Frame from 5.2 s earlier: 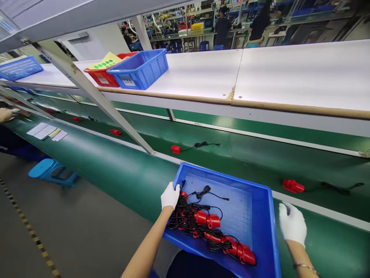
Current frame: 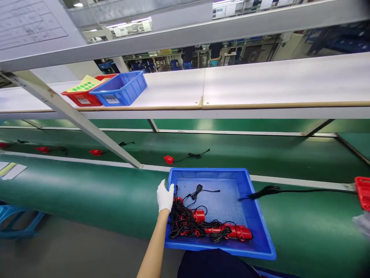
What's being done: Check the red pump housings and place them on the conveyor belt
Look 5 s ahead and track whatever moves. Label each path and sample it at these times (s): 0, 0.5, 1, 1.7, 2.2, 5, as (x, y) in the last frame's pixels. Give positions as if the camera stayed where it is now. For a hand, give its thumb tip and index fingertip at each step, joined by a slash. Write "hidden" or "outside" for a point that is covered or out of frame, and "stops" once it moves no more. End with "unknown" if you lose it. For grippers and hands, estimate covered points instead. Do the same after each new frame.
red pump housing with black cord: hidden hidden (279, 167) (153, 159) stops
red pump housing with black cord: (240, 232) (240, 232) (240, 232) (233, 231) (240, 212) (245, 210)
left hand: (173, 185)/(169, 182) (172, 187)/(169, 188) (173, 187)/(169, 190) (172, 189)/(170, 190) (176, 191)/(172, 185) (222, 223)/(223, 213)

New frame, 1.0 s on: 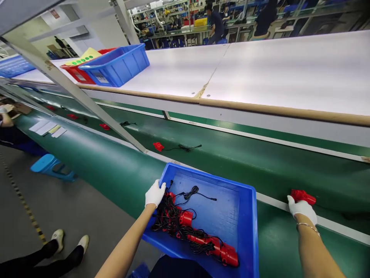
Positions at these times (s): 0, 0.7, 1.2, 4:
red pump housing with black cord: (303, 198) (158, 146) stops
red pump housing with black cord: (227, 254) (215, 250) (229, 235) outside
left hand: (164, 183)/(161, 184) (163, 184)/(162, 184) (164, 188)/(163, 180) (192, 254)/(200, 240)
right hand: (288, 194)/(292, 199) (218, 244)/(225, 250) (227, 235)/(233, 245) (241, 265)/outside

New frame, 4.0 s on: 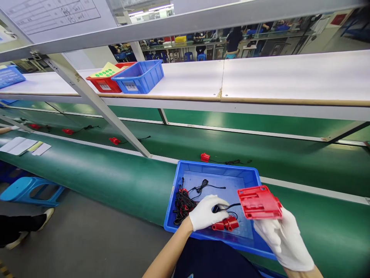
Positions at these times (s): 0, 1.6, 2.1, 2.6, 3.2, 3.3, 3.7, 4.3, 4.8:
red pump housing with black cord: (259, 202) hidden (322, 134) (251, 162) stops
red pump housing with black cord: (231, 224) (231, 224) (231, 224) (231, 224) (230, 222) (230, 222) (238, 217) (226, 207) (227, 209)
left hand: (228, 216)/(230, 206) (178, 182)/(173, 183) (178, 182)/(172, 183) (178, 184)/(174, 185) (178, 184)/(175, 185) (178, 184)/(175, 184) (210, 203)/(208, 194) (214, 197)/(222, 197) (211, 196)/(225, 198)

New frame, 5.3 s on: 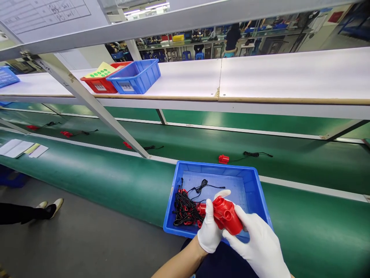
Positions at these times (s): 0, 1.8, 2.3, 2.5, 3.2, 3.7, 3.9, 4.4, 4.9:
red pump housing with black cord: (227, 215) hidden (365, 143) (308, 158) (269, 163) stops
red pump housing with black cord: (216, 223) (216, 223) (216, 223) (216, 223) (216, 223) (210, 221) (216, 220) (220, 219) (225, 203)
left hand: (206, 198)/(227, 194) (188, 185)/(185, 181) (178, 182)/(173, 182) (178, 183)/(173, 182) (177, 185)/(175, 184) (176, 185)/(174, 184) (177, 186)/(172, 181) (199, 199)/(202, 197) (220, 195)/(222, 191)

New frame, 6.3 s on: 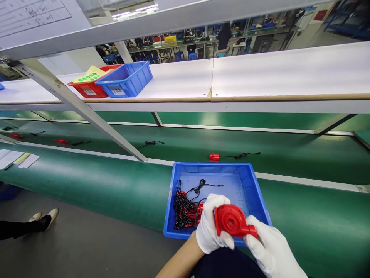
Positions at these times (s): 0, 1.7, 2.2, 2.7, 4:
red pump housing with black cord: (232, 221) hidden (341, 147) (287, 164) (287, 164)
red pump housing with black cord: (203, 222) (203, 222) (203, 222) (203, 222) (211, 223)

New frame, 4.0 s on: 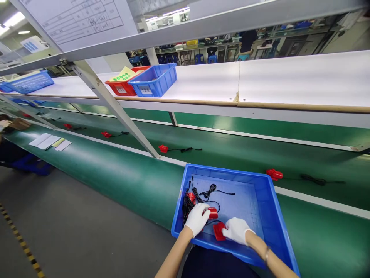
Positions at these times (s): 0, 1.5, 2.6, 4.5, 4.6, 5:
red pump housing with black cord: (220, 231) (240, 224) (285, 217) (340, 178) (317, 180) (317, 180)
left hand: (208, 211)/(210, 208) (217, 217)/(233, 204) (235, 220)/(238, 215) (186, 186)/(181, 185) (186, 186)/(181, 185) (205, 204)/(204, 198)
right hand: (217, 229)/(224, 232) (254, 247)/(251, 230) (294, 218)/(292, 251) (324, 182)/(330, 189) (311, 186)/(315, 191) (278, 218)/(279, 214)

